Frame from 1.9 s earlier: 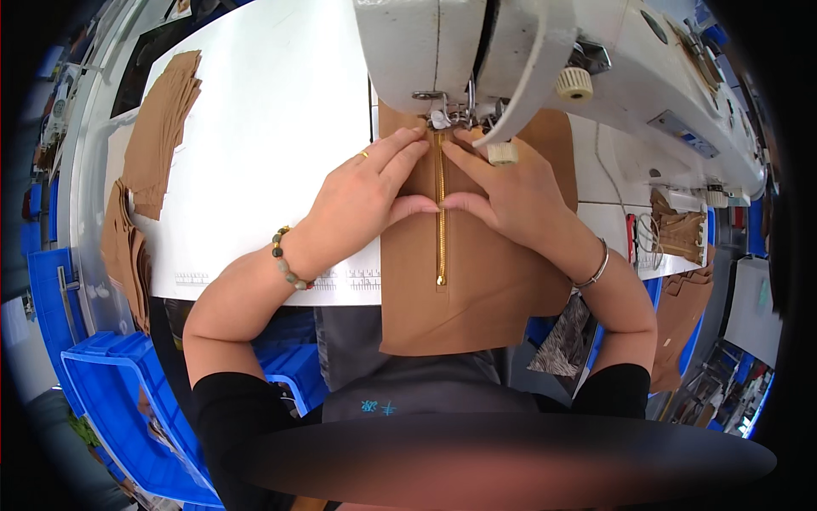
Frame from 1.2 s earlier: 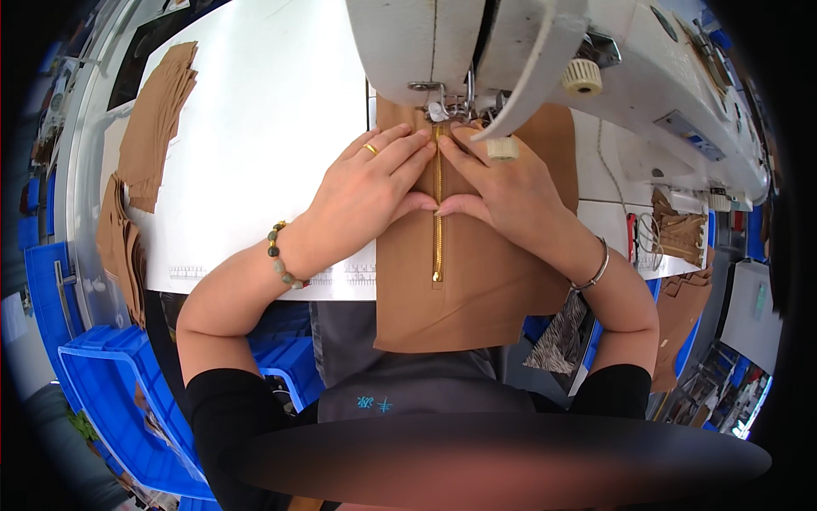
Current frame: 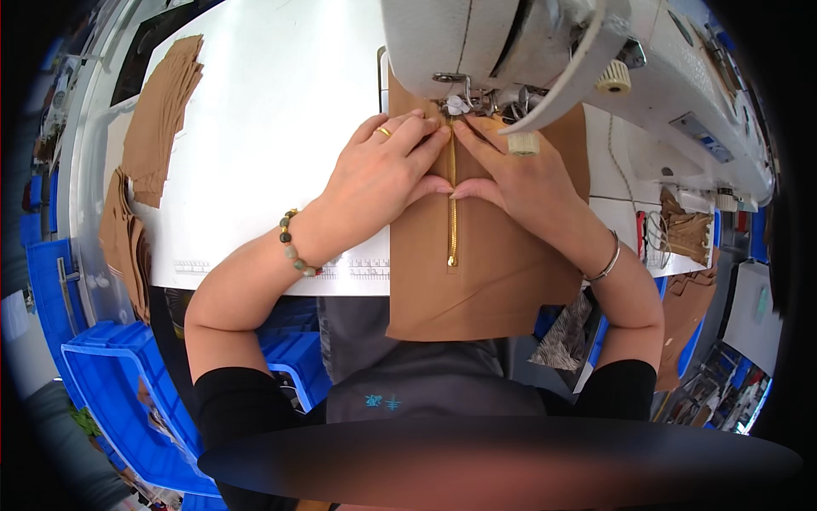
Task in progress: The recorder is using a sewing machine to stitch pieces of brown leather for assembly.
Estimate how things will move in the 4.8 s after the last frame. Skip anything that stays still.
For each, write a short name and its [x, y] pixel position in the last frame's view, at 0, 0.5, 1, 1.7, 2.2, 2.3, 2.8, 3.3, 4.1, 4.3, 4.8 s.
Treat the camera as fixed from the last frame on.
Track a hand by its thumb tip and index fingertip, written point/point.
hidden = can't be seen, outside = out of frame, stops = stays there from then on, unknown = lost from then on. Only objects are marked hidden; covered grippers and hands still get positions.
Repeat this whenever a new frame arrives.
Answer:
large brown panel with gold zipper: [483, 230] [485, 212] [491, 188] [488, 184] [488, 186] [488, 186] [488, 190] [488, 188] [489, 184] [488, 184] [489, 177]
left hand: [442, 188]/[449, 127] [428, 171]/[436, 132] [381, 238]/[386, 218] [432, 271]/[440, 264] [416, 278]/[427, 270] [417, 278]/[429, 270] [426, 284]/[429, 279] [390, 291]/[395, 286] [436, 271]/[440, 188] stops
right hand: [459, 197]/[461, 125] [452, 250]/[460, 170] [491, 297]/[468, 265] [512, 281]/[482, 259] [491, 293]/[465, 254] [491, 293]/[466, 254] [490, 287]/[461, 251] [445, 296]/[443, 260] [458, 274]/[461, 202] [460, 278]/[458, 204] [464, 274]/[461, 201]

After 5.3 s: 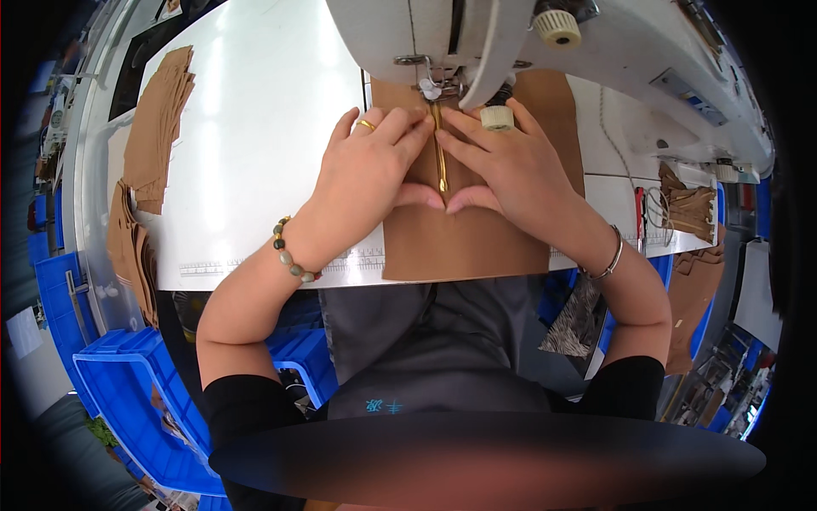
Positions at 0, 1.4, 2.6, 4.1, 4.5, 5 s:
large brown panel with gold zipper: [475, 138] [474, 111] [473, 103] [476, 107] [469, 114] [479, 117]
left hand: [433, 202]/[426, 121] [430, 180]/[429, 123] [406, 149]/[414, 134] [421, 165]/[422, 153] [404, 184]/[396, 181] [429, 184]/[429, 131]
right hand: [455, 207]/[446, 139] [451, 176]/[444, 136] [485, 138]/[489, 142] [480, 136]/[474, 135] [448, 163]/[439, 138] [445, 181]/[438, 152]

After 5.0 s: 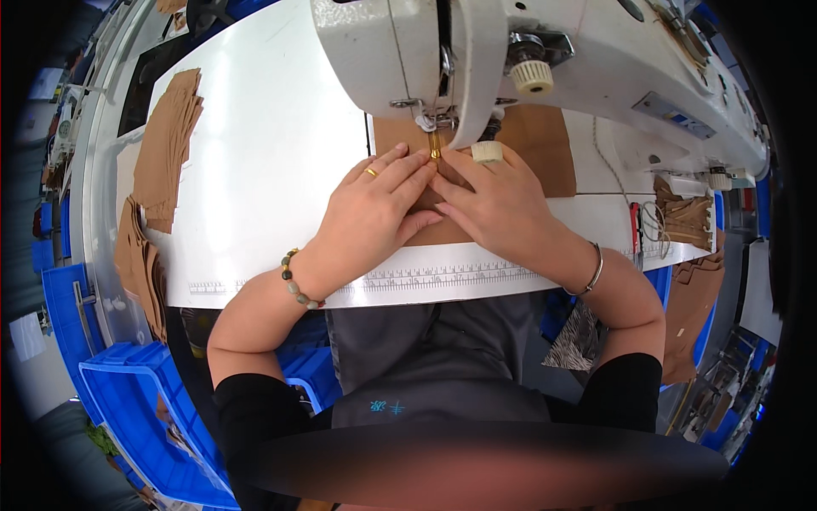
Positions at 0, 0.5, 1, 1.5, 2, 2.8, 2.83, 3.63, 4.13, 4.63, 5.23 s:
large brown panel with gold zipper: [475, 143] [463, 144] [462, 149] [454, 143] [445, 158] [441, 162] [441, 161] [454, 147] [514, 179] [505, 187] [504, 190]
left hand: [429, 209]/[428, 159] [435, 203]/[430, 152] [434, 205]/[430, 151] [436, 210]/[429, 156] [436, 202]/[426, 149] [435, 189]/[425, 139] [435, 188]/[425, 139] [434, 184]/[423, 139] [428, 195]/[425, 150] [430, 206]/[426, 150] [432, 198]/[423, 141]
right hand: [444, 206]/[437, 178] [443, 190]/[439, 167] [488, 121]/[477, 137] [461, 166]/[453, 148] [450, 171]/[445, 152] [449, 160]/[447, 143] [449, 160]/[447, 142] [474, 144]/[472, 129] [453, 226]/[447, 195] [449, 186]/[451, 159] [448, 173]/[458, 157]

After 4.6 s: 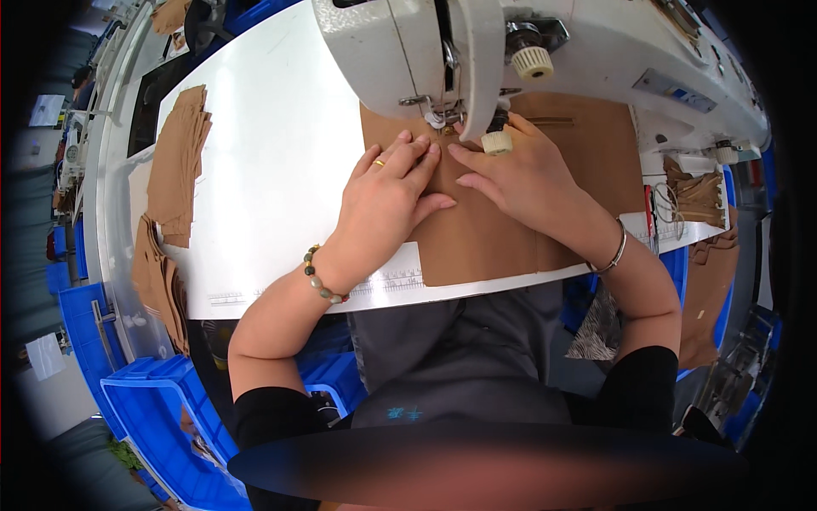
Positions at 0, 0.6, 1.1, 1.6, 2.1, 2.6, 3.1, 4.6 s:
large brown panel with gold zipper: [517, 179] [517, 182] [517, 179] [519, 166] [519, 168] [516, 150] [523, 149] [502, 280]
left hand: [445, 203]/[436, 148] [446, 196]/[432, 139] [444, 190]/[431, 137] [445, 187]/[432, 133] [444, 191]/[432, 135] [441, 179]/[427, 130] [437, 187]/[439, 139] [408, 330]/[438, 305]
right hand: [462, 182]/[462, 155] [460, 169]/[468, 153] [458, 165]/[466, 140] [512, 85]/[512, 79] [523, 98]/[518, 95] [401, 260]/[410, 169] [325, 221]/[452, 87] [659, 222]/[659, 206]

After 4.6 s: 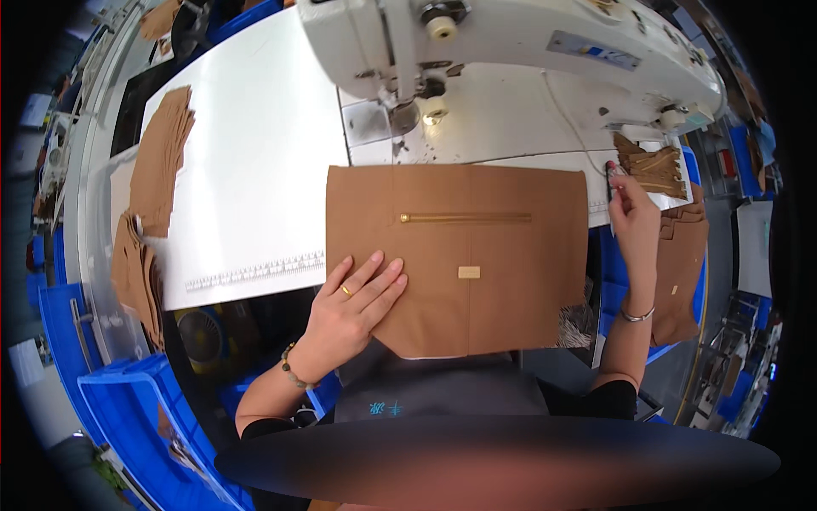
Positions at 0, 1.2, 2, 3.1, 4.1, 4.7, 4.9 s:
large brown panel with gold zipper: [462, 253] [452, 238] [455, 239] [680, 282] [685, 271] stops
red and black thread snips: [611, 179] [427, 140] [613, 172] stops
brown zipper strip: hidden hidden hidden hidden [642, 164] [679, 179] [547, 276]
left hand: [375, 307]/[402, 279] [394, 284]/[411, 269] [386, 279]/[396, 272] [303, 260]/[297, 233] [307, 262]/[309, 233] [324, 259]/[326, 235] [388, 264]/[395, 237]
right hand: [616, 195]/[615, 181] [436, 149]/[444, 139] [559, 141]/[559, 132] [654, 251]/[685, 244] [673, 155]/[667, 142] [708, 184]/[710, 177] [597, 251]/[589, 253]

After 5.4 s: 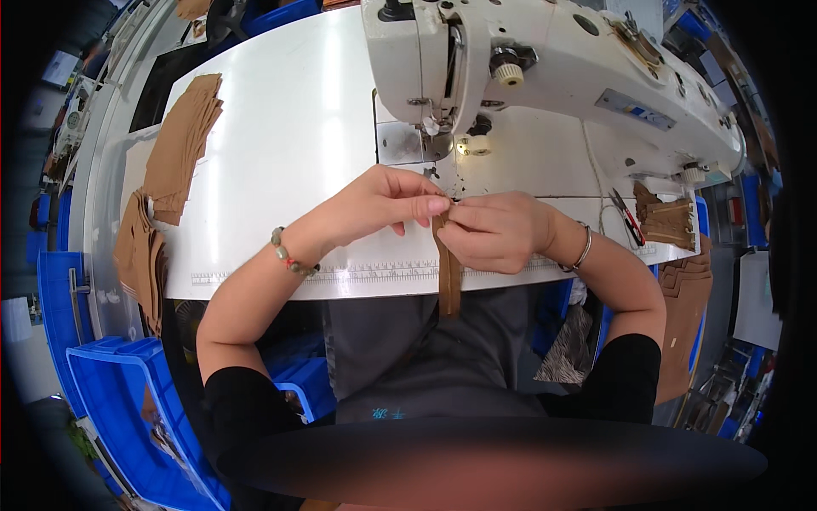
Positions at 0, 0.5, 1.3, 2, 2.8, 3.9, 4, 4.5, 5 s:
brown zipper strip: [449, 258] [446, 255] [442, 250] [440, 253] [440, 250] [446, 252] [447, 255] [488, 247] [486, 246]
small brown rectangular piece: hidden hidden hidden hidden hidden [350, 219] [386, 236] [446, 231] [448, 235]
left hand: [441, 198]/[447, 211] [434, 197]/[433, 193] [374, 140]/[370, 137] [384, 148]/[397, 121] [319, 79]/[316, 66] [320, 243]/[329, 225] [348, 260]/[344, 243] [406, 204]/[391, 201] [401, 202]/[424, 164]
right hand: [460, 241]/[458, 235] [453, 234]/[441, 224] [446, 228]/[444, 224] [444, 231]/[442, 223] [444, 221]/[433, 208] [444, 214]/[412, 201] [445, 218]/[412, 207] [459, 195]/[430, 173] [455, 197]/[434, 175]

